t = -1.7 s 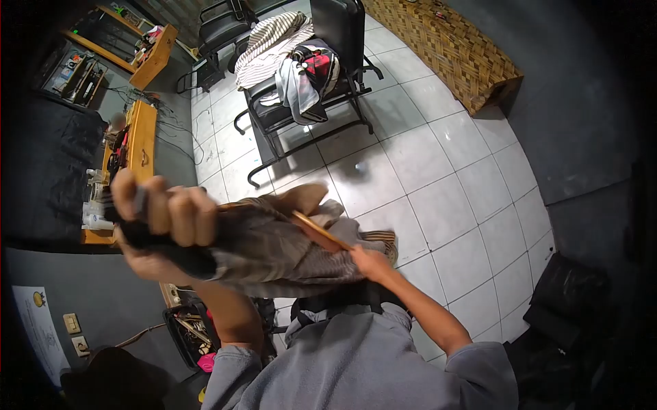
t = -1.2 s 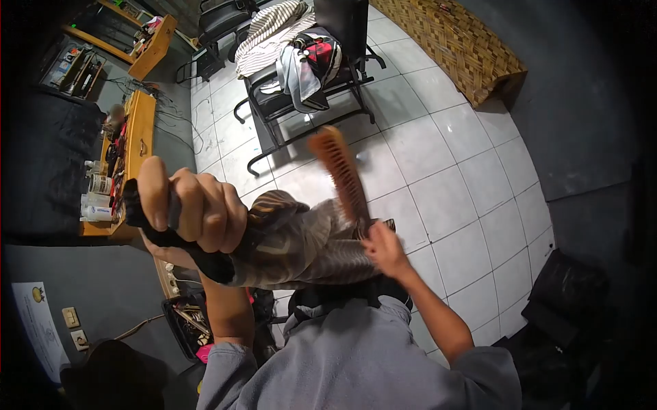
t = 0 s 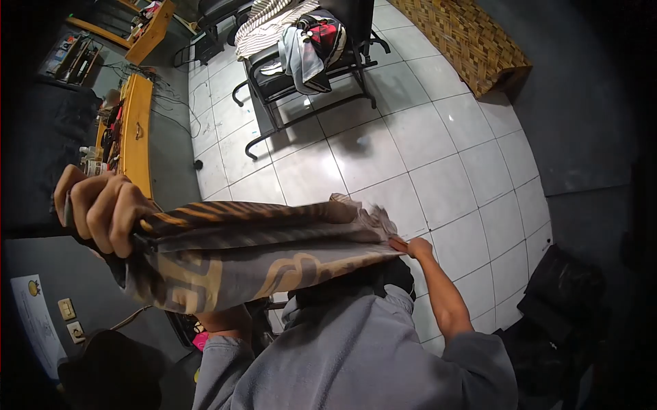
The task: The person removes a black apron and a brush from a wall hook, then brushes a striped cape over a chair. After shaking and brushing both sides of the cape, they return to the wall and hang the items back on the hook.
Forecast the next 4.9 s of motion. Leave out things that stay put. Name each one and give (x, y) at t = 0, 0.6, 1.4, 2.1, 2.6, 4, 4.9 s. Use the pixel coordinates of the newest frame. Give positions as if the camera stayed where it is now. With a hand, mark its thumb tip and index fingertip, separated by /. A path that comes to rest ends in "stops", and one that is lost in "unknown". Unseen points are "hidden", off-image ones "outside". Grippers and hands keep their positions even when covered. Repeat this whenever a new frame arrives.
brown and gold striped barber cape: (257, 251) (247, 223) (251, 212) (310, 197) (330, 204) (357, 172) (344, 203)
wooden hand brush: (396, 244) (353, 222) (339, 209) (359, 176) (384, 135) (409, 170) (416, 189)
left hand: (65, 218)/(67, 224) (68, 233)/(70, 200) (155, 188)/(71, 163) (248, 101)/(234, 91) (294, 113)/(278, 103) (328, 163)/(317, 151) (331, 245)/(357, 222)
right hand: (401, 243)/(410, 247) (374, 239)/(378, 241) (362, 228)/(366, 228) (377, 225)/(378, 224) (396, 207)/(389, 205) (393, 203)/(391, 211) (362, 235)/(372, 225)

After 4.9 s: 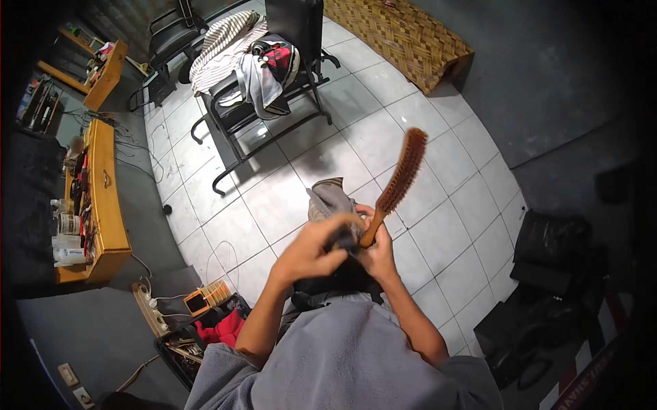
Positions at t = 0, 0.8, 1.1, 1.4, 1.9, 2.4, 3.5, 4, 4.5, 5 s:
brown and gold striped barber cape: (334, 210) (331, 249) (327, 248) (333, 244) (326, 198) (326, 199) (323, 190) (337, 212) (336, 197) (334, 201)
wooden hand brush: (396, 184) (382, 258) (381, 247) (388, 221) (427, 192) (478, 138) (424, 211) (434, 147) (386, 239) (489, 147)
left hand: (334, 251)/(353, 223) (275, 289)/(279, 283) (283, 282)/(289, 277) (280, 250)/(278, 245) (268, 238)/(268, 236) (239, 179)/(229, 172) (269, 244)/(264, 236) (259, 195)/(257, 185) (282, 280)/(282, 275) (250, 177)/(237, 164)
right hand: (355, 239)/(362, 227) (402, 299)/(399, 283) (398, 285)/(389, 269) (400, 251)/(403, 250) (426, 231)/(429, 224) (443, 197)/(444, 186) (417, 232)/(419, 228) (427, 201)/(427, 193) (401, 261)/(404, 257) (454, 195)/(456, 184)

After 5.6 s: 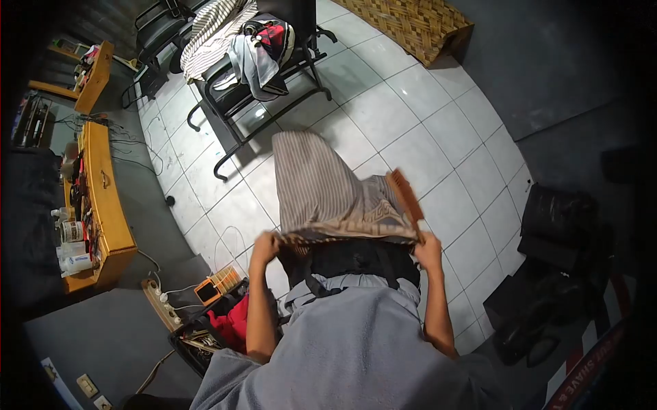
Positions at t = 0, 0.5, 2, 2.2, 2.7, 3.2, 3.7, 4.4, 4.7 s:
brown and gold striped barber cape: (334, 200) (359, 221) (357, 224) (354, 198) (295, 202) (335, 179) (335, 193) (308, 184) (361, 160)
wooden hand brush: (407, 201) (462, 203) (349, 147) (351, 137) (373, 153) (385, 163) (394, 169) (410, 194) (360, 127)
left hand: (277, 240)/(278, 238) (283, 233)/(295, 223) (351, 214)/(359, 192) (341, 205)/(349, 182) (201, 138)/(175, 106) (276, 124)/(285, 102) (304, 162)/(296, 167) (170, 162)/(193, 126) (307, 112)/(320, 98)
right hand: (421, 243)/(419, 234) (445, 245)/(449, 232) (388, 208)/(386, 202) (395, 198)/(392, 196) (401, 229)/(403, 232) (373, 208)/(366, 208) (405, 193)/(399, 206) (411, 203)/(410, 211) (384, 187)/(378, 189)

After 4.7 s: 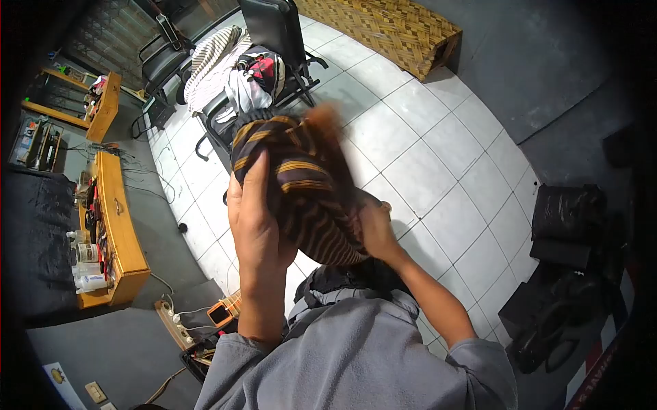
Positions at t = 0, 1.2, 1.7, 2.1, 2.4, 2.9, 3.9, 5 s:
brown and gold striped barber cape: (303, 190) (274, 204) (229, 200) (299, 225) (315, 230) (335, 239) (331, 212) (327, 248)
wooden hand brush: (335, 154) (371, 210) (338, 236) (366, 176) (330, 183) (373, 249) (376, 248) (454, 234)
left hand: (251, 157)/(267, 141) (202, 190)/(215, 166) (174, 199)/(186, 175) (270, 205)/(265, 194) (298, 221)/(301, 219) (294, 286)/(297, 277) (293, 287)/(293, 283) (284, 258)/(285, 278)
right hand: (362, 208)/(358, 210) (382, 227)/(382, 233) (359, 249)/(358, 240) (366, 210)/(369, 219) (350, 242)/(351, 229) (384, 272)/(399, 261) (394, 269)/(393, 261) (427, 282)/(420, 278)

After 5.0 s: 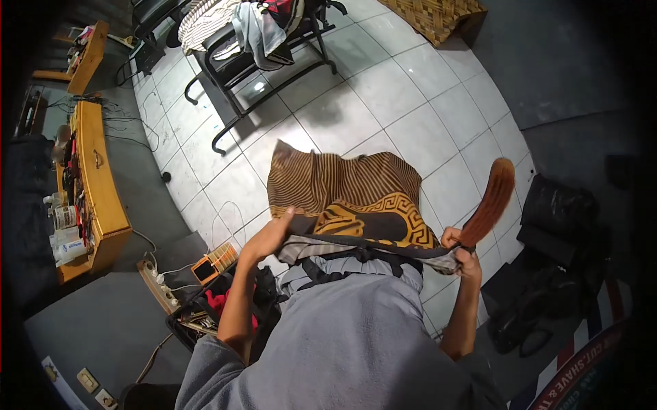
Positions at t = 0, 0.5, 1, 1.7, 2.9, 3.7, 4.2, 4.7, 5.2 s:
brown and gold striped barber cape: (349, 205) (352, 213) (349, 185) (377, 161) (370, 164) (363, 167) (381, 161) (383, 164) (392, 134)
wooden hand brush: (488, 208) (404, 201) (398, 141) (444, 149) (439, 159) (427, 161) (497, 135) (481, 126) (543, 227)
left hand: (295, 214)/(292, 237) (295, 238)/(300, 237) (282, 161)/(284, 151) (330, 156)/(343, 150) (316, 125)/(333, 113) (299, 111)/(293, 96) (276, 128)/(281, 111) (316, 129)/(309, 127) (267, 122)/(236, 98)
right hand: (458, 254)/(446, 248) (410, 230)/(412, 219) (408, 168)/(413, 166) (449, 186)/(450, 181) (427, 186)/(430, 158) (460, 186)/(458, 173) (496, 156)/(497, 146) (487, 149)/(487, 136) (529, 166)/(532, 158)

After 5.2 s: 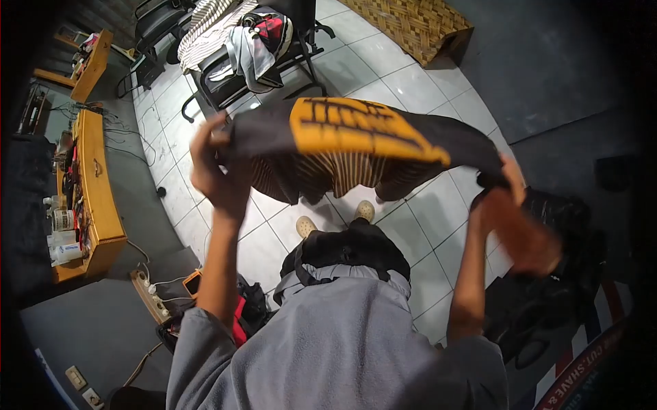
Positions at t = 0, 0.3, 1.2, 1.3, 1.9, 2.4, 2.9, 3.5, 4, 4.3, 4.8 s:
brown and gold striped barber cape: (354, 149) (339, 187) (420, 219) (433, 216) (468, 219) (543, 224) (575, 213) (601, 214) (622, 201) hidden hidden
wooden hand brush: (516, 231) (391, 237) (516, 240) (509, 242) (487, 264) (554, 258) (583, 238) (604, 227) (623, 207) hidden hidden
left hand: (248, 141)/(221, 120) (288, 252)/(292, 244) (357, 139)/(369, 132) (378, 141)/(387, 130) (429, 195)/(443, 176) (534, 177)/(541, 181) (571, 188)/(572, 193) (603, 203)/(602, 201) (625, 196)/(628, 201) unknown
right hand: (498, 172)/(501, 164) (406, 247)/(401, 240) (492, 252)/(496, 250) (491, 259)/(495, 251) (479, 290)/(479, 280) (547, 267)/(548, 262) (580, 239)/(579, 238) (603, 229)/(601, 224) (623, 216)/(620, 213) unknown

